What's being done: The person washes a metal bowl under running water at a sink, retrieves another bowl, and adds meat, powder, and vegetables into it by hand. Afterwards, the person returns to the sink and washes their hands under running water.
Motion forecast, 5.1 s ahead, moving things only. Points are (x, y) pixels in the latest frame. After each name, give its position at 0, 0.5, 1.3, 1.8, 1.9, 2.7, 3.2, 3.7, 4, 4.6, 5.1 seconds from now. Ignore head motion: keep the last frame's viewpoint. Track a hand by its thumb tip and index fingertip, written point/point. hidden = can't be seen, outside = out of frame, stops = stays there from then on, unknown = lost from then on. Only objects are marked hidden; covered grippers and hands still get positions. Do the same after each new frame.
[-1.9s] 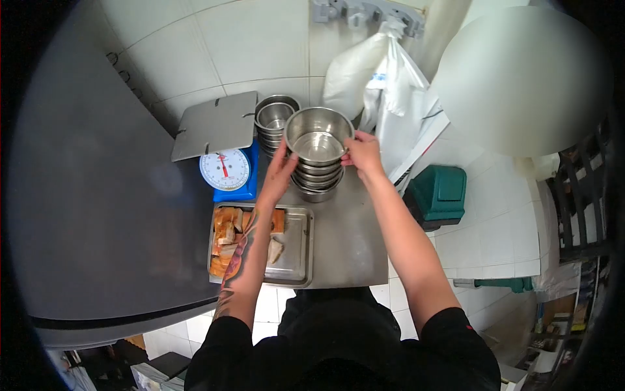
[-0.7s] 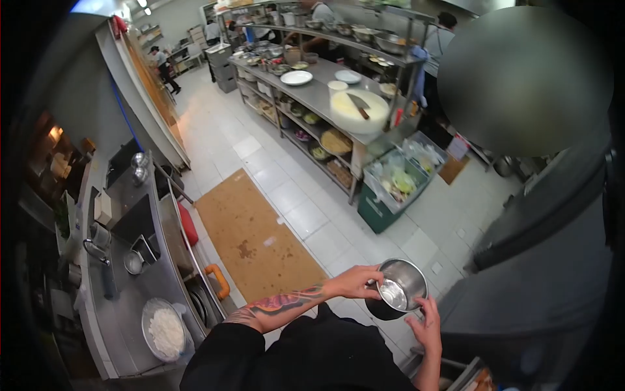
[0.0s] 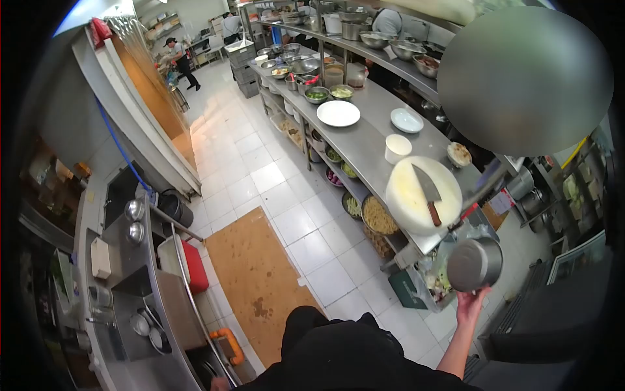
straight-sided steel pot: (475, 264) (365, 153) (359, 138) (359, 138) (359, 138) (359, 138) hidden hidden hidden hidden hidden
small steel mixing bowl: hidden (273, 63) (273, 63) (273, 63) (273, 63) (271, 60) (268, 59) (242, 53) (254, 67) (275, 62) (279, 55)
left hand: (227, 372)/(224, 373) (241, 194)/(241, 195) (206, 172)/(207, 176) (202, 88)/(202, 88) (209, 84)/(209, 83) (237, 64)/(237, 65) (253, 60)/(253, 62) (281, 49)/(281, 48) (283, 51)/(284, 51) (282, 47)/(283, 47) (275, 38)/(276, 38)
right hand: (486, 283)/(477, 273) (356, 157)/(363, 158) (226, 77)/(225, 75) (252, 54)/(253, 57) (260, 51)/(262, 52) (270, 52)/(270, 52) (266, 53)/(265, 53) (242, 52)/(243, 53) (260, 60)/(261, 61) (277, 55)/(276, 55) (277, 49)/(277, 49)

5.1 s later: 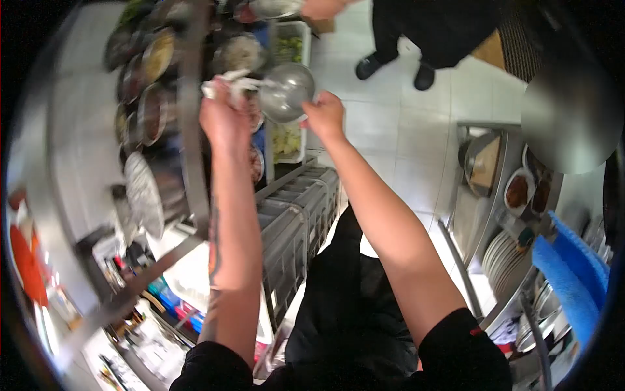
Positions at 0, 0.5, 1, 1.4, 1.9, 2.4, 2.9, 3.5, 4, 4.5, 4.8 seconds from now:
small steel mixing bowl: (287, 92) (297, 227) (261, 175) (224, 147) (235, 136) (206, 151) (215, 150) (258, 141) (322, 120) (332, 122) (322, 128)
handful of white powder: hidden hidden hidden hidden hidden hidden hidden (252, 122) (307, 105) (328, 117) (320, 120)
left hand: (215, 79)/(222, 74) (105, 202)/(107, 195) (160, 159)/(162, 157) (172, 176)/(175, 171) (167, 182)/(166, 173) (170, 182)/(173, 179) (163, 161)/(158, 166) (267, 156)/(258, 130) (329, 128)/(337, 111) (248, 101)/(241, 90) (247, 98)/(242, 93)
right hand: (305, 100)/(313, 105) (327, 233)/(340, 240) (292, 166)/(304, 171) (229, 116)/(235, 108) (234, 104)/(237, 95) (202, 122)/(206, 118) (221, 126)/(231, 117) (283, 137)/(291, 138) (346, 125)/(342, 107) (350, 123)/(346, 107) (340, 125)/(336, 110)

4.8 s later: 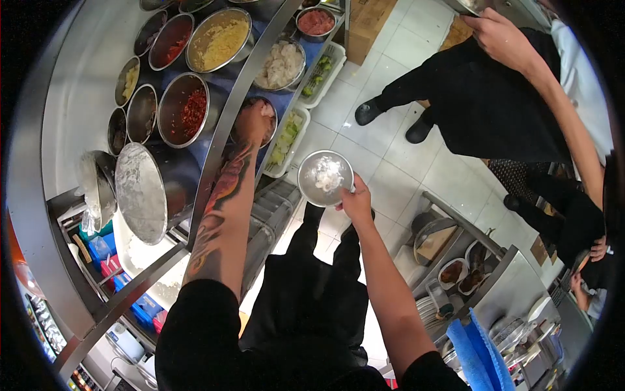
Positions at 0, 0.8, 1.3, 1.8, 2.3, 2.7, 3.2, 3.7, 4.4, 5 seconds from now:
small steel mixing bowl: (325, 178) (302, 142) (301, 142) (300, 140) (324, 152) (339, 181) (364, 347) outside outside (429, 375)
handful of white powder: (328, 173) (305, 141) (305, 141) (304, 139) (324, 161) (339, 189) (364, 341) outside outside (427, 376)
handful of raw pink meat: (266, 110) (237, 115) (241, 115) (261, 116) (330, 142) (350, 172) (382, 342) outside outside (432, 374)
left hand: (267, 112)/(263, 102) (235, 110)/(233, 104) (242, 112)/(239, 106) (255, 117)/(252, 109) (314, 144)/(318, 126) (333, 167)/(342, 152) (367, 366)/(383, 369) outside outside (432, 381)/(434, 379)
right hand: (343, 187)/(345, 170) (320, 150)/(323, 132) (319, 151)/(322, 132) (318, 149)/(321, 130) (339, 161)/(342, 143) (354, 195)/(361, 169) (372, 356)/(386, 342) outside outside (422, 374)/(426, 369)

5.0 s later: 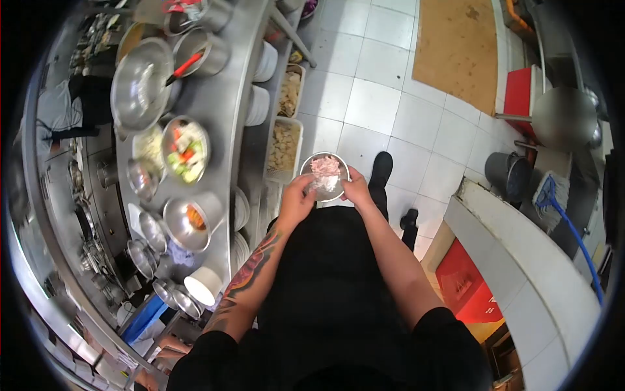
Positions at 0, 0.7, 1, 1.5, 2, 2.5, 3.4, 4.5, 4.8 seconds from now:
small steel mixing bowl: (324, 177) (351, 155) (326, 159) (323, 154) (326, 157) (324, 158) (325, 152) (323, 161) (315, 164)
handful of white powder: (329, 183) (350, 152) (329, 156) (327, 150) (330, 154) (328, 154) (325, 152) (326, 158) (318, 162)
handful of raw pink meat: (325, 166) (350, 145) (326, 150) (323, 144) (326, 147) (324, 148) (328, 144) (325, 151) (318, 153)
handful of pale yellow vegetable pieces: hidden hidden (273, 149) (316, 152) (321, 155) (319, 155) (320, 145) (315, 157) (307, 159)
left hand: (315, 186)/(315, 175) (274, 146)/(270, 150) (278, 144)/(275, 143) (276, 153)/(270, 151) (285, 158)/(277, 155) (276, 159)/(278, 157) (277, 159)/(273, 159) (284, 164)/(281, 162) (299, 159)/(294, 156)
right hand: (344, 179)/(341, 165) (361, 150)/(360, 142) (338, 153)/(337, 144) (335, 149)/(333, 138) (338, 153)/(336, 144) (335, 152)/(334, 142) (335, 148)/(333, 140) (333, 155)/(331, 146) (327, 160)/(325, 150)

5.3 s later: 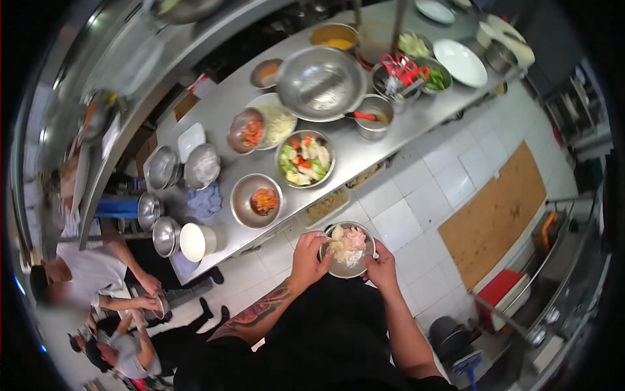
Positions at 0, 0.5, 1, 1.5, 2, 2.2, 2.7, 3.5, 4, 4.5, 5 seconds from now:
small steel mixing bowl: (348, 249) (225, 100) (225, 112) (223, 102) (223, 102) (223, 102) (223, 102) (223, 102) (223, 102) hidden hidden
steel bowl of mixed vegetables: (305, 159) (305, 159) (305, 159) (305, 159) (336, 183) (417, 169) (426, 14) (407, 12) (407, 12) hidden hidden
handful of raw pink meat: (354, 239) (227, 97) (227, 97) (227, 98) (227, 98) (227, 98) (227, 98) (227, 98) (227, 98) hidden hidden
handful of pale yellow vegetable pieces: (338, 242) (218, 102) (218, 103) (218, 105) (218, 105) (218, 105) (218, 105) (218, 105) (218, 105) hidden hidden
left hand: (329, 248)/(326, 236) (198, 246)/(189, 237) (230, 282)/(219, 276) (292, 237)/(282, 230) (333, 243)/(325, 233) (347, 252)/(340, 240) (408, 184)/(401, 178) (432, 279)/(429, 279) (373, 233)/(371, 234) (403, 207)/(405, 215) (515, 110)/(512, 108)
right hand: (365, 252)/(365, 235) (236, 84)/(238, 79) (221, 90)/(223, 83) (330, 174)/(335, 179) (363, 176)/(364, 176) (439, 152)/(435, 149) (441, 19)/(437, 17) (451, 69)/(446, 73) (472, 106)/(464, 105) (531, 223)/(528, 227) (560, 265)/(558, 264)

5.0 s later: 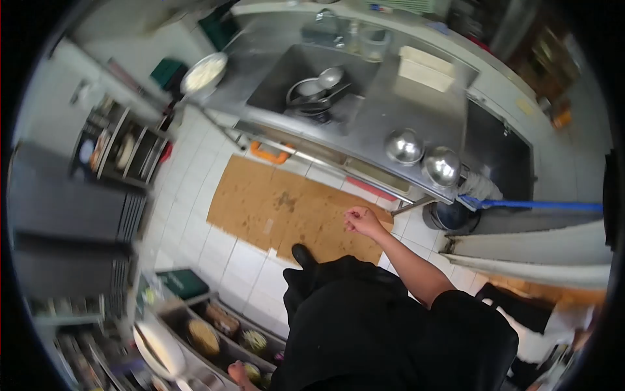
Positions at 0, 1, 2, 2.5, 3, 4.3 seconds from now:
left hand: (237, 357)/(240, 362) (311, 67)/(312, 67) (325, 50)/(334, 51) stops
right hand: (347, 212)/(346, 215) (327, 46)/(327, 47) (316, 42)/(322, 40) (325, 47)/(332, 48) (319, 58)/(329, 58) (322, 45)/(321, 44)

